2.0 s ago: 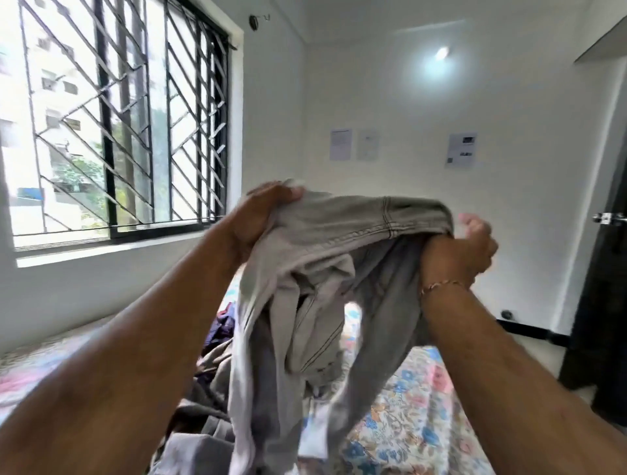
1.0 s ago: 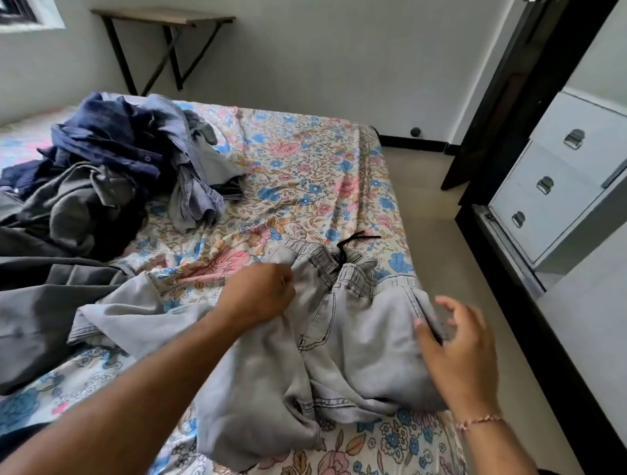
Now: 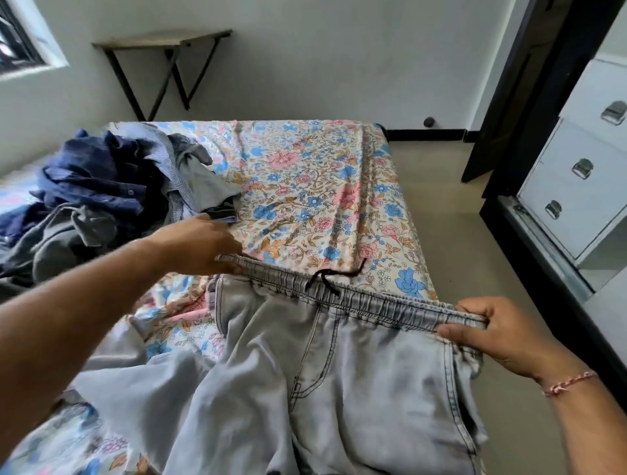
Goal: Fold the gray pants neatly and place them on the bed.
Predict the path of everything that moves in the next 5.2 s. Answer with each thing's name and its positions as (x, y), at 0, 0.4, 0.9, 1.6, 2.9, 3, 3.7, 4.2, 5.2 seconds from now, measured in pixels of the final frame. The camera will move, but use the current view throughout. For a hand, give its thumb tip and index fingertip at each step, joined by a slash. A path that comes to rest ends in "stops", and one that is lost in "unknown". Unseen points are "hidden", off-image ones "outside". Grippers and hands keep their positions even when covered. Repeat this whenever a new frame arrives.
light gray drawstring pants: (318, 382) (285, 375) (332, 284) (266, 132) hidden hidden outside (540, 92) (279, 346)
left hand: (242, 270)/(234, 258) (114, 202)/(104, 195) (91, 25)/(101, 28) unknown
right hand: (438, 331)/(454, 340) (494, 298)/(508, 256) outside unknown

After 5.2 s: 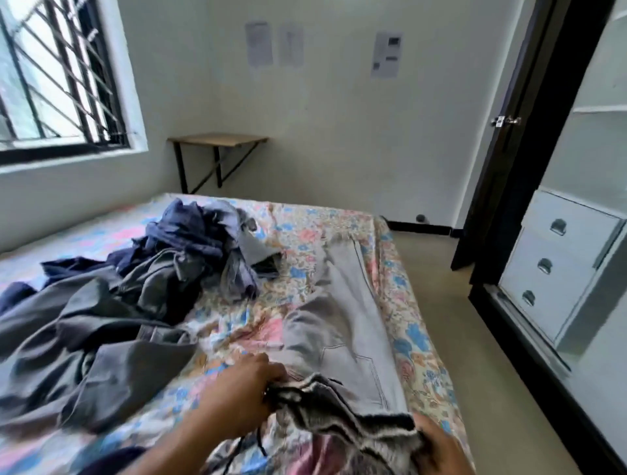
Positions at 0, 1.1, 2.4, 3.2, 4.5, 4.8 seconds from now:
light gray drawstring pants: (343, 348) (346, 369) (365, 384) (359, 369) (351, 416) (364, 378)
left hand: (281, 404)/(281, 395) (296, 366)/(284, 350) (322, 333)/(321, 328) (321, 425)/(328, 403) (336, 449)/(339, 438) (321, 320)/(325, 308)
right hand: (388, 437)/(388, 405) (393, 367)/(409, 353) (419, 355)/(421, 338) (402, 431)/(369, 390) (387, 458)/(362, 438) (375, 344)/(369, 329)

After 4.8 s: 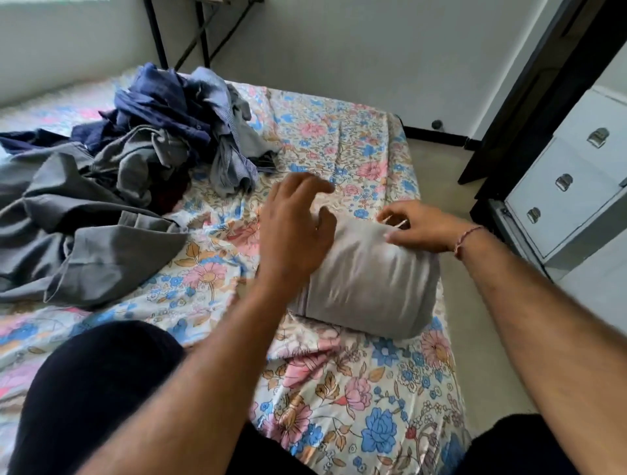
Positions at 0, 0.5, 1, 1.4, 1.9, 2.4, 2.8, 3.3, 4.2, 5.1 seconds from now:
light gray drawstring pants: (362, 274) (339, 259) (293, 218) outside outside outside outside outside hidden hidden
dark gray dress trousers: (83, 223) (83, 223) (83, 223) (83, 223) (83, 223) (83, 223) (51, 216) (72, 222) (315, 287) (316, 307)
left hand: (324, 210)/(330, 197) (348, 279)/(341, 283) (282, 222)/(271, 218) outside outside outside (10, 279)/(3, 252) (75, 239)/(73, 229) (333, 387)/(340, 346) (406, 372)/(386, 305)
right hand: (379, 242)/(374, 227) (352, 313)/(352, 252) (339, 201)/(358, 185) (22, 207)/(17, 198) outside outside (75, 261)/(86, 215) (153, 255)/(169, 256) (387, 320)/(402, 289) (388, 326)/(368, 302)

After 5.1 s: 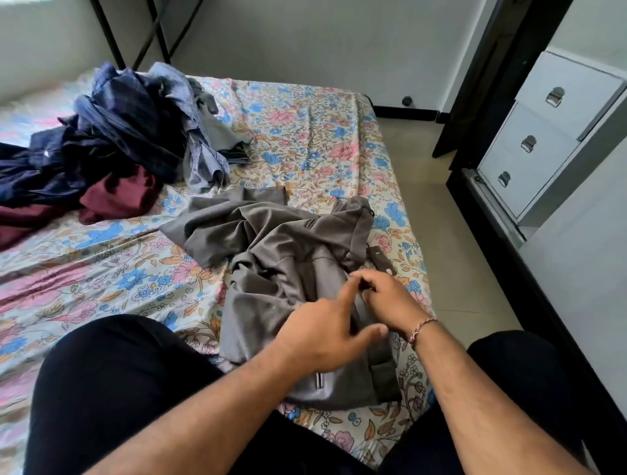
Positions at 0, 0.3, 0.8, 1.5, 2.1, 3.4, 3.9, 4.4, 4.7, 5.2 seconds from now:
dark gray dress trousers: (299, 284) (282, 279) (249, 288) (308, 321) (297, 345) (303, 349) (308, 350) (315, 325) (306, 297) (296, 293)
left hand: (384, 328)/(362, 272) (310, 300)/(300, 294) (259, 241)/(259, 239) (313, 299)/(299, 277) (272, 340)/(260, 333) (313, 307)/(300, 312) (316, 331)/(292, 337) (281, 241)/(280, 241) (295, 189)/(295, 185) (324, 282)/(310, 267)
right hand: (369, 294)/(348, 274) (347, 285)/(328, 270) (322, 251)/(319, 253) (350, 299)/(352, 255) (348, 314)/(341, 309) (321, 296)/(326, 299) (345, 314)/(340, 303) (382, 271)/(370, 270) (357, 205)/(352, 214) (336, 260)/(318, 250)

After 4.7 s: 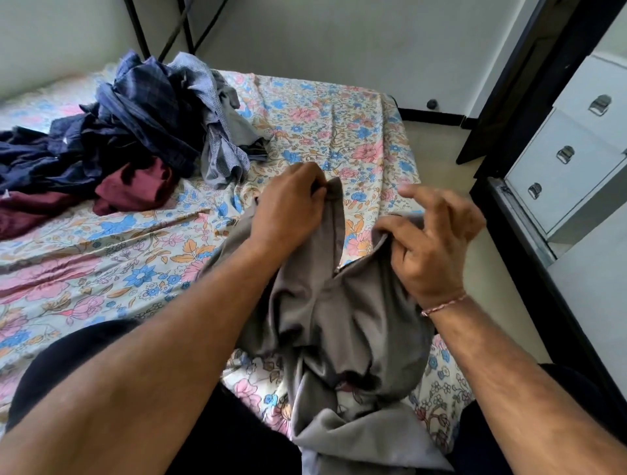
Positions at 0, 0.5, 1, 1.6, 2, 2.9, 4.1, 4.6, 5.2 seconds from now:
dark gray dress trousers: (328, 313) (316, 315) (320, 320) (321, 326) (322, 329) (319, 338) (318, 332) (322, 314) outside
left hand: (320, 191)/(319, 186) (345, 294)/(330, 276) (323, 312)/(307, 310) (319, 307)/(307, 309) (330, 307)/(317, 309) (327, 264)/(322, 259) (249, 247)/(233, 244) (240, 204)/(223, 213) unknown
right hand: (389, 214)/(382, 223) (357, 269)/(339, 257) (337, 301)/(328, 292) (328, 297)/(329, 296) (328, 297)/(335, 296) (340, 278)/(342, 274) (413, 302)/(428, 301) (432, 280)/(450, 287) unknown

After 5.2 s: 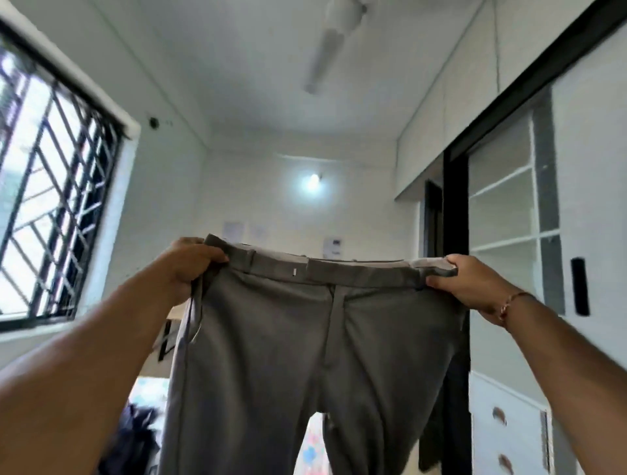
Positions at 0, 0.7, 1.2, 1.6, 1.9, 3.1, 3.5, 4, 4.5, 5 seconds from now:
dark gray dress trousers: (318, 362) (333, 437) (330, 395) (348, 377) (358, 407) outside outside (407, 291) (345, 331) outside
left hand: (228, 260)/(228, 254) (258, 314)/(259, 318) (344, 224)/(360, 262) (311, 292)/(306, 292) (340, 288)/(333, 283) (527, 351)/(516, 352) (471, 440)/(464, 455) (374, 235)/(382, 234) (316, 304)/(325, 304) outside
right hand: (425, 278)/(433, 277) (426, 345)/(422, 342) (344, 249)/(342, 260) (377, 273)/(372, 251) (422, 315)/(415, 293) outside outside (428, 250)/(430, 237) (379, 318)/(384, 304) outside

